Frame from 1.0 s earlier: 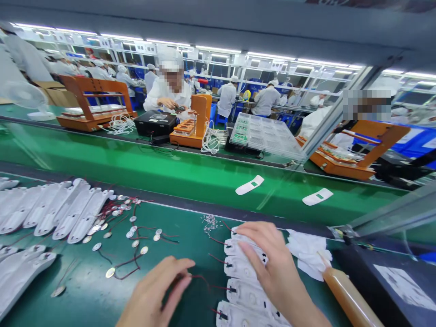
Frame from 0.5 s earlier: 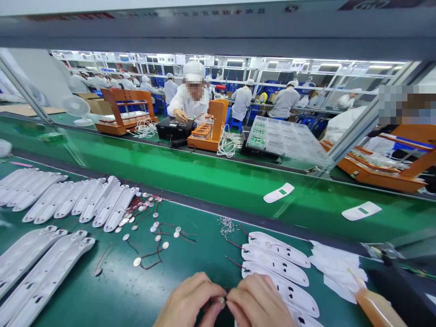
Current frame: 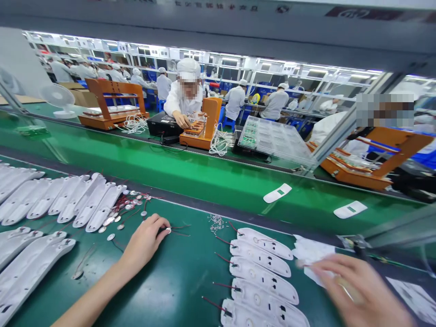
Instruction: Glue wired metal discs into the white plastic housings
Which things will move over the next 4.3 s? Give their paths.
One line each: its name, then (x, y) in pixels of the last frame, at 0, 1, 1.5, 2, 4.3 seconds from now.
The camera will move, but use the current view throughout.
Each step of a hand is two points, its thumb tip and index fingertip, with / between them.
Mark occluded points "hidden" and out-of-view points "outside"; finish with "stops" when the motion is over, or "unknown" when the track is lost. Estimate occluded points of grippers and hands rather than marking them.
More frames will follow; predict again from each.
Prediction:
wired metal disc: (227, 276) (250, 253) stops
wired metal disc: hidden (169, 225) (189, 249) (225, 292) (253, 273)
left hand: (170, 225)/(169, 230) (173, 224)/(171, 224) (190, 248)/(192, 246) (203, 271)/(209, 274) (174, 256)/(174, 253)
right hand: (312, 276)/(307, 268) (263, 250)/(258, 254) (251, 255)/(245, 245) (242, 289)/(239, 294) (273, 298)/(271, 297)

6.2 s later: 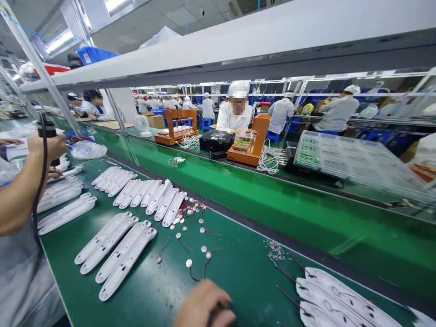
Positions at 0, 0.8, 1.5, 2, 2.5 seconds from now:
wired metal disc: hidden (182, 258) (185, 293) outside outside

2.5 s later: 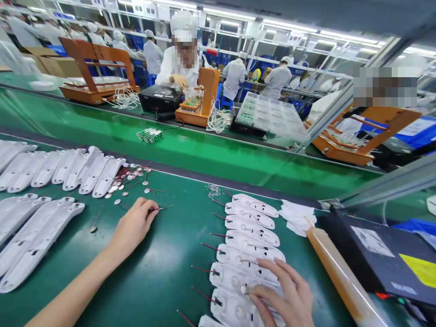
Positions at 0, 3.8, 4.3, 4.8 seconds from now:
wired metal disc: (244, 289) (228, 274) stops
wired metal disc: (157, 210) (233, 304) stops
white plastic housing: (211, 322) (211, 322) (211, 322) outside

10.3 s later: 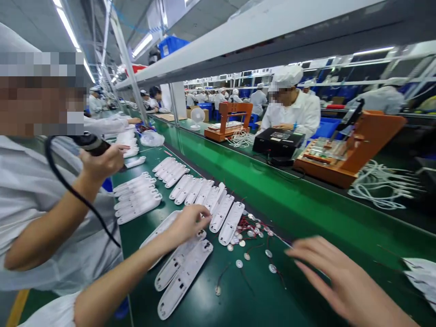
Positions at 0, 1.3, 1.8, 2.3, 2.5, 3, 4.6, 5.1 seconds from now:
white plastic housing: (217, 205) (270, 279) hidden hidden hidden hidden hidden hidden
pair of white plastic housings: (227, 218) (365, 296) hidden hidden hidden hidden hidden hidden
bunch of white plastic housings: hidden (190, 189) (190, 189) (190, 189) (189, 191) (191, 190) outside outside
left hand: (210, 219)/(211, 220) (263, 263)/(251, 267) outside (194, 189)/(190, 188) (191, 185)/(186, 182) (194, 187)/(190, 187) outside outside
right hand: (296, 267)/(286, 260) (411, 269)/(391, 271) unknown

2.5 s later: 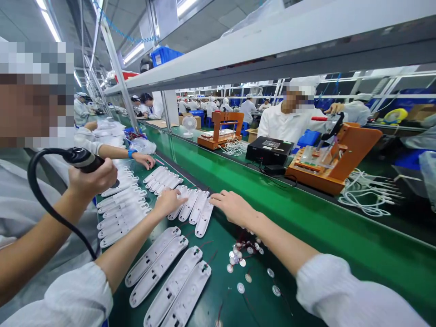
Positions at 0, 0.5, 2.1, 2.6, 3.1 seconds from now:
bunch of white plastic housings: (183, 203) (185, 202) outside hidden outside
left hand: (185, 197)/(179, 194) (188, 199)/(183, 199) outside outside unknown
right hand: (222, 208)/(211, 204) (206, 209)/(207, 208) unknown

